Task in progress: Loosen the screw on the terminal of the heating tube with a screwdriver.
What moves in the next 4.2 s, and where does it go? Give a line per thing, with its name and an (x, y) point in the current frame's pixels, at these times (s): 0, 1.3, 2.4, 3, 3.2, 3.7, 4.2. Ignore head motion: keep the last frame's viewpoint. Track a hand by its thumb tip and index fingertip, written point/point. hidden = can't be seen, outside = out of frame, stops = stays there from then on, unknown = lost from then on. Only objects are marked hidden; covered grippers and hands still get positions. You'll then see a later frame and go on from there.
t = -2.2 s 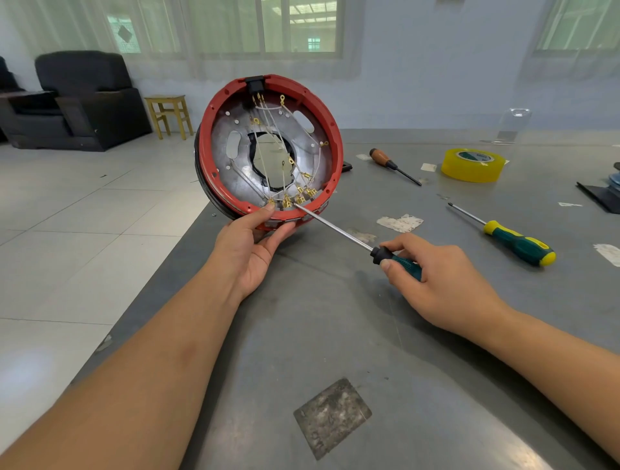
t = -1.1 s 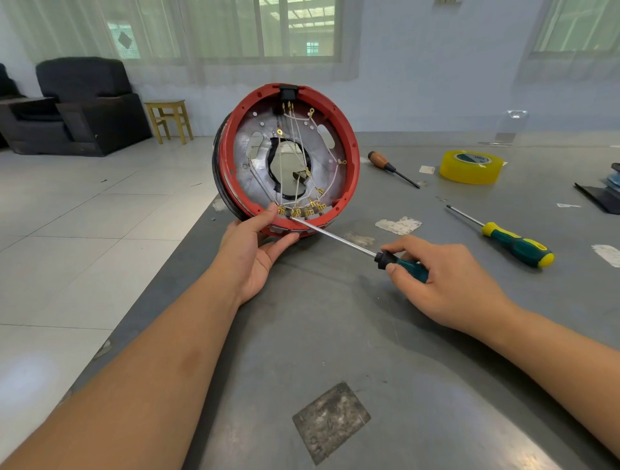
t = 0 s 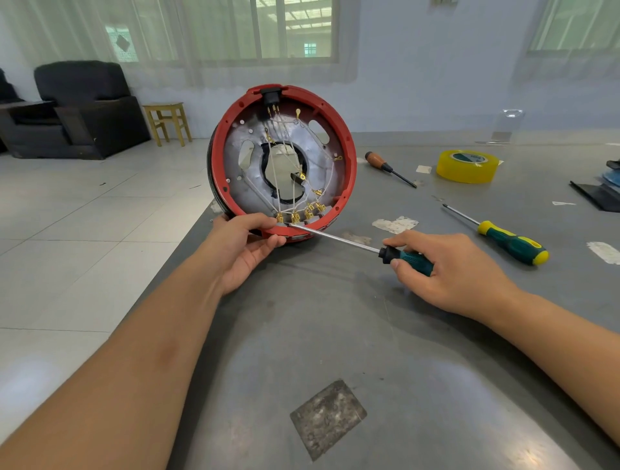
left hand: (275, 223)/(265, 218) (272, 227)/(255, 213) (274, 226)/(250, 212) (271, 224)/(244, 212) (272, 228)/(246, 211) (273, 225)/(249, 212) (269, 224)/(252, 217)

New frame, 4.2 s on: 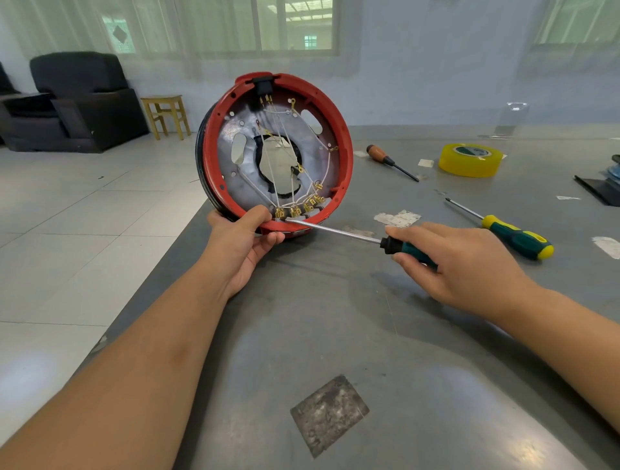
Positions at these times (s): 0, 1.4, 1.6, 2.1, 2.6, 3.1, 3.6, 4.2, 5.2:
red round heater housing: (276, 155) (274, 152) (270, 152) (265, 152) (267, 154) (262, 151) (263, 150) (260, 150) (250, 154)
teal and black screwdriver: (386, 243) (383, 251) (378, 252) (371, 254) (373, 253) (370, 254) (369, 256) (367, 257) (351, 264)
left hand: (269, 217)/(252, 210) (269, 215)/(251, 204) (267, 215)/(250, 206) (266, 214)/(246, 206) (267, 213)/(247, 206) (267, 209)/(234, 205) (272, 202)/(236, 200) (266, 198)/(237, 201) (260, 204)/(244, 206)
right hand: (402, 259)/(390, 231) (393, 263)/(384, 245) (389, 265)/(379, 245) (380, 262)/(374, 252) (384, 262)/(374, 244) (376, 265)/(371, 245) (373, 268)/(370, 247) (371, 272)/(371, 253) (357, 271)/(349, 271)

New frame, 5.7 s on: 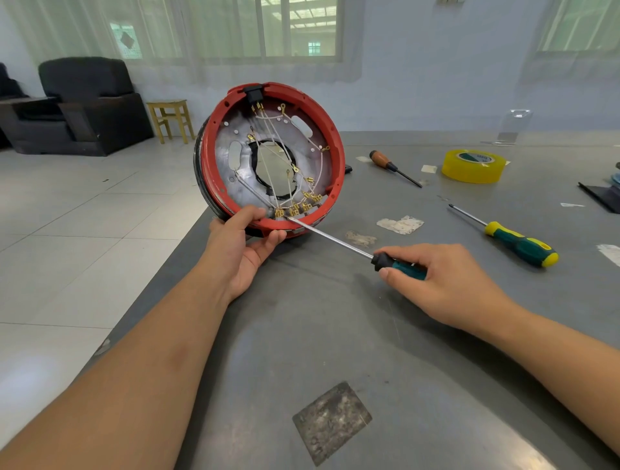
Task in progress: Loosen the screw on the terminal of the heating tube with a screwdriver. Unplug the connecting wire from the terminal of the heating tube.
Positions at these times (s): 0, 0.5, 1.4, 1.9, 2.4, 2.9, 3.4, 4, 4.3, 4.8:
red round heater housing: (270, 160) (270, 158) (270, 160) (263, 157) (270, 157) (267, 162) (280, 165) (318, 178) (343, 189) (338, 248)
teal and black screwdriver: (377, 259) (371, 259) (375, 260) (366, 265) (356, 267) (398, 236) (457, 236) (472, 245) stops
left hand: (266, 212)/(251, 208) (266, 213)/(257, 214) (267, 213)/(255, 209) (265, 212)/(253, 209) (268, 212)/(255, 210) (267, 211)/(257, 212) (269, 209)/(261, 211) (278, 196)/(271, 215) (287, 194)/(279, 201) (276, 222)/(293, 208)
right hand: (384, 268)/(372, 256) (375, 268)/(367, 251) (381, 268)/(373, 250) (375, 273)/(365, 267) (364, 271)/(351, 273) (405, 247)/(395, 235) (460, 240)/(470, 247) (374, 256)/(386, 195) (377, 261)/(384, 230) (364, 279)/(371, 258)

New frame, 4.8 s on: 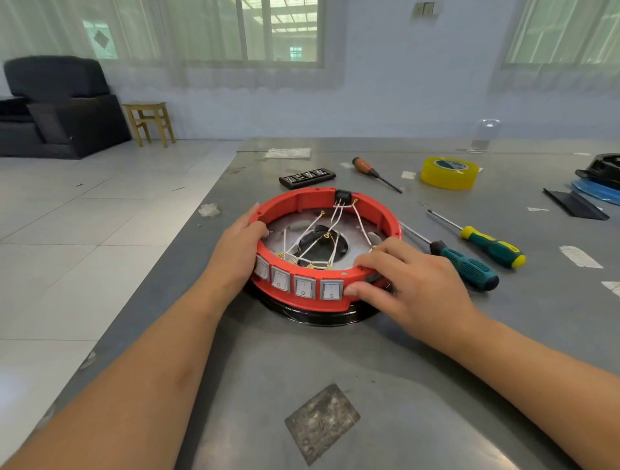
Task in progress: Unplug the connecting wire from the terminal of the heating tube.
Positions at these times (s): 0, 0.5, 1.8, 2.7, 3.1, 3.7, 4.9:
red round heater housing: (325, 254) (322, 262) (320, 224) stops
white wire with brass terminals: hidden hidden (326, 198) (344, 195) (344, 180) (340, 186) (462, 193)
left hand: (263, 230)/(280, 216) (261, 210)/(281, 204) (288, 199)/(294, 214) (308, 198)/(312, 199) (305, 197)/(309, 196) (307, 205)/(311, 211) (385, 232)/(383, 206)
right hand: (350, 284)/(356, 264) (317, 243)/(317, 250) (321, 202)/(320, 201) (329, 192)/(327, 197) (332, 196)/(333, 193) (337, 191)/(332, 195) (461, 197)/(463, 201)

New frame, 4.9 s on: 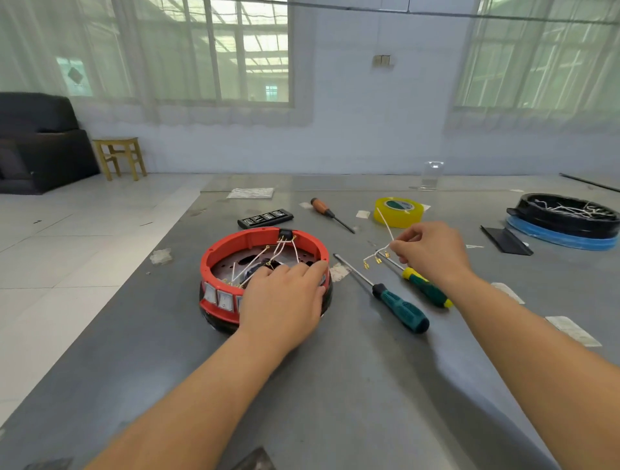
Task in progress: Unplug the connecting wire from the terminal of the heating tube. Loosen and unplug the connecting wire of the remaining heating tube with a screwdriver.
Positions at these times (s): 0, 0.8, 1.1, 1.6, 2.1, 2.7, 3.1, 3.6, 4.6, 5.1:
red round heater housing: (265, 278) (265, 278) (265, 278) (265, 278) (265, 278) (264, 263) (269, 222) (266, 221) (238, 218) (203, 217)
teal and black screwdriver: (379, 290) (379, 290) (379, 290) (379, 290) (379, 290) (379, 290) (379, 290) (379, 290) (368, 289) (325, 274)
white wire with brass terminals: (389, 244) (371, 243) (363, 243) (365, 239) stops
left hand: (323, 282)/(323, 255) (313, 274)/(315, 257) (313, 273)/(313, 257) (313, 274)/(313, 256) (270, 233)/(272, 223) (232, 258)/(221, 263) (239, 257)/(206, 229) (265, 286)/(252, 263) (247, 287)/(224, 261) (223, 279)/(198, 262)
right hand: (395, 244)/(397, 248) (381, 242)/(387, 243) (362, 245)/(366, 248) (355, 243)/(367, 239) (320, 240)/(330, 236) (312, 255)/(309, 262) (308, 260)/(324, 233) (310, 262)/(319, 236) (384, 301)/(380, 293) (339, 275)/(328, 255)

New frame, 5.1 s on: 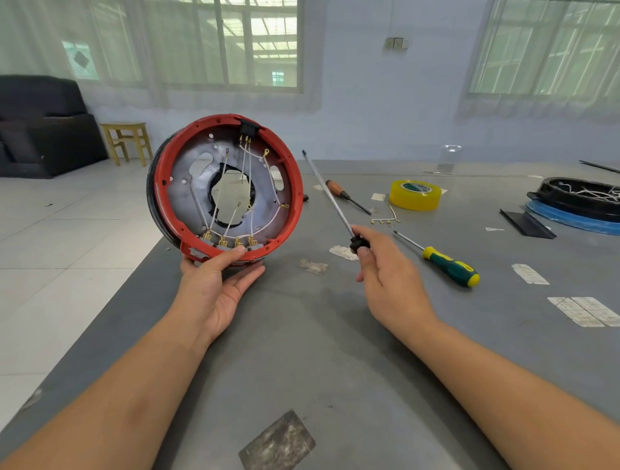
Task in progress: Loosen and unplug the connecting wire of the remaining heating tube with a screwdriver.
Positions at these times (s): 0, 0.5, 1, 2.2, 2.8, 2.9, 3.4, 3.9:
red round heater housing: (226, 190) (235, 187) (261, 191) (264, 195) (266, 196) (266, 196) (265, 195) (253, 192)
teal and black screwdriver: (357, 241) (350, 266) (355, 268) (353, 268) (357, 269) (357, 269) (357, 269) (348, 271)
left hand: (246, 253)/(220, 237) (242, 255)/(221, 230) (253, 261)/(231, 227) (253, 260)/(232, 229) (254, 264)/(234, 231) (254, 264)/(236, 232) (252, 263)/(234, 231) (247, 258)/(229, 232)
right hand: (364, 250)/(352, 230) (354, 271)/(344, 256) (361, 272)/(348, 260) (361, 270)/(349, 259) (366, 272)/(351, 261) (366, 272)/(351, 261) (365, 271)/(352, 262) (355, 274)/(343, 263)

